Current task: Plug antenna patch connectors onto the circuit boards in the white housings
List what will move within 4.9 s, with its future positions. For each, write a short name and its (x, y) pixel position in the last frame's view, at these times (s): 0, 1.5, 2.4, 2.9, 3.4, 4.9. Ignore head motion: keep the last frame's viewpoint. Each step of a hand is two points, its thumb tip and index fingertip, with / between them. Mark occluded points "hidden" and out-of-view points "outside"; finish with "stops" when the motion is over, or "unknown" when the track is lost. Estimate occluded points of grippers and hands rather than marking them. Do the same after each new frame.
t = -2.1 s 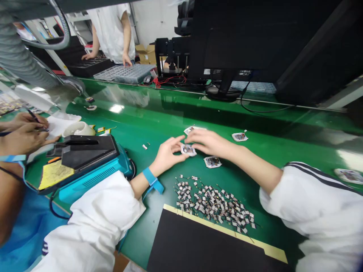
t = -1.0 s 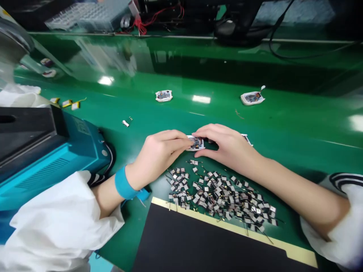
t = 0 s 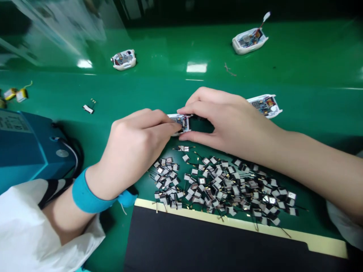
black pressing tool: (197, 119) (199, 117) (194, 118) (193, 117) (188, 118) (202, 105)
left hand: (177, 129)/(180, 129) (180, 132)/(178, 131) (177, 129)/(173, 137) (178, 129)/(173, 136) (176, 130)/(174, 135) (179, 130)/(181, 131)
right hand: (182, 140)/(182, 117) (182, 137)/(181, 117) (184, 123)/(193, 126) (180, 124)/(199, 129) (174, 125)/(198, 128) (187, 106)/(212, 109)

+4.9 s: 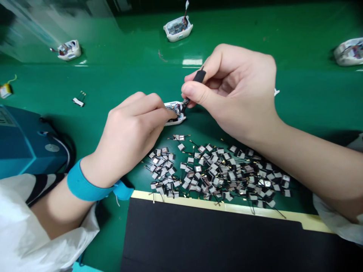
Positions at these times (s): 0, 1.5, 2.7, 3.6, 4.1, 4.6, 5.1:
right hand: (179, 90)/(204, 91) (178, 90)/(197, 93) (182, 87)/(208, 92) (184, 86)/(210, 94) (182, 93)/(206, 99) (180, 89)/(208, 95) (176, 95)/(203, 92)

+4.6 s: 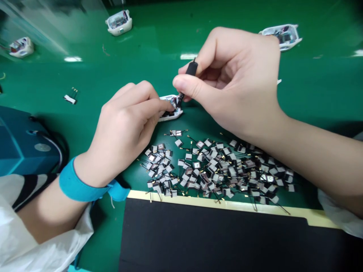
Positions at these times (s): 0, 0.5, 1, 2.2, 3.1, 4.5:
black pressing tool: (188, 79) (189, 78) (188, 78) (184, 87) (180, 95) (194, 72)
left hand: (165, 109)/(173, 109) (165, 109)/(175, 108) (166, 109)/(175, 110) (167, 111)/(174, 110) (166, 108)/(167, 119) (166, 111)/(173, 112)
right hand: (174, 79)/(205, 84) (170, 85)/(199, 81) (172, 82)/(200, 83) (174, 92)/(197, 96) (167, 99)/(192, 104) (174, 76)/(211, 82)

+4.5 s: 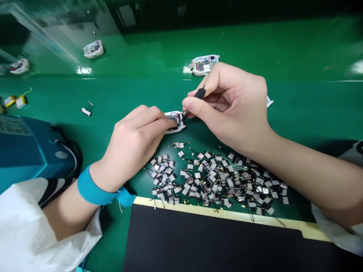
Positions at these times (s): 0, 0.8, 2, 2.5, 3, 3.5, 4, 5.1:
white housing with circuit board: (173, 122) (174, 122) (170, 121) (168, 124) (167, 127) (165, 123) (167, 124) (187, 136)
white housing with circuit board: (94, 50) (94, 50) (94, 50) (94, 50) (7, 27) (326, 118) hidden (344, 133)
white housing with circuit board: (205, 65) (205, 65) (205, 65) (205, 65) (205, 65) (205, 65) (160, 38) (341, 105)
black pressing tool: (196, 100) (193, 102) (194, 117) hidden hidden hidden hidden hidden
left hand: (171, 127)/(177, 126) (170, 126)/(176, 126) (165, 127)/(168, 132) (165, 132)/(177, 128) (163, 132)/(173, 130) (163, 122)/(174, 117) (163, 126)/(174, 123) unknown
right hand: (179, 103)/(209, 107) (180, 104)/(208, 109) (169, 115)/(191, 120) (58, 51)/(61, 39) (69, 50)/(75, 41) (347, 119)/(334, 94) (164, 67)/(171, 51) unknown

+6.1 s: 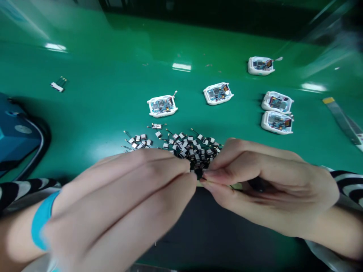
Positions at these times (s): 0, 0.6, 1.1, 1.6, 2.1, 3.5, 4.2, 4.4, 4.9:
white housing with circuit board: (162, 106) (158, 104) (165, 105) (167, 103) (167, 104) (171, 106) stops
black pressing tool: (256, 184) (190, 96) (185, 99) (185, 108) (187, 103) (187, 99) (187, 99) (187, 99) (196, 93)
small antenna patch with cable: (199, 175) (154, 108) (158, 108) (161, 107) (165, 109) (169, 112) stops
left hand: (169, 202)/(198, 199) (154, 111)/(157, 111) (164, 108)/(167, 111) (160, 109)/(164, 99) (162, 110)/(168, 108) (166, 113)/(169, 110) (164, 112)/(170, 110) stops
right hand: (205, 177)/(214, 187) (172, 119)/(167, 87) (169, 118)/(166, 98) (174, 115)/(174, 110) (174, 116)/(174, 104) (176, 114)/(173, 97) (175, 115)/(174, 98) (175, 115)/(175, 98) (190, 97)/(182, 97)

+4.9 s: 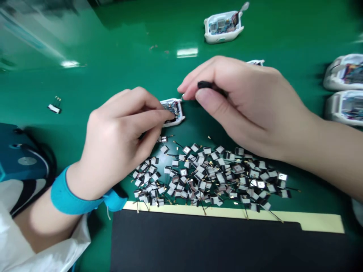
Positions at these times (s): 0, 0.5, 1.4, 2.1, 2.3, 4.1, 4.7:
black pressing tool: (209, 87) (186, 93) (196, 87) (195, 88) (195, 89) (203, 89) (202, 78)
left hand: (166, 122)/(177, 118) (163, 120)/(173, 120) (165, 122)/(174, 120) (167, 120)/(177, 119) (168, 119)/(175, 117) (157, 116)/(174, 116) (165, 119)/(175, 116)
right hand: (199, 96)/(187, 96) (177, 97)/(191, 102) (186, 91)/(203, 93) (185, 93)/(201, 95) (186, 95)/(200, 94) (189, 105)/(197, 85) (193, 87)/(212, 91)

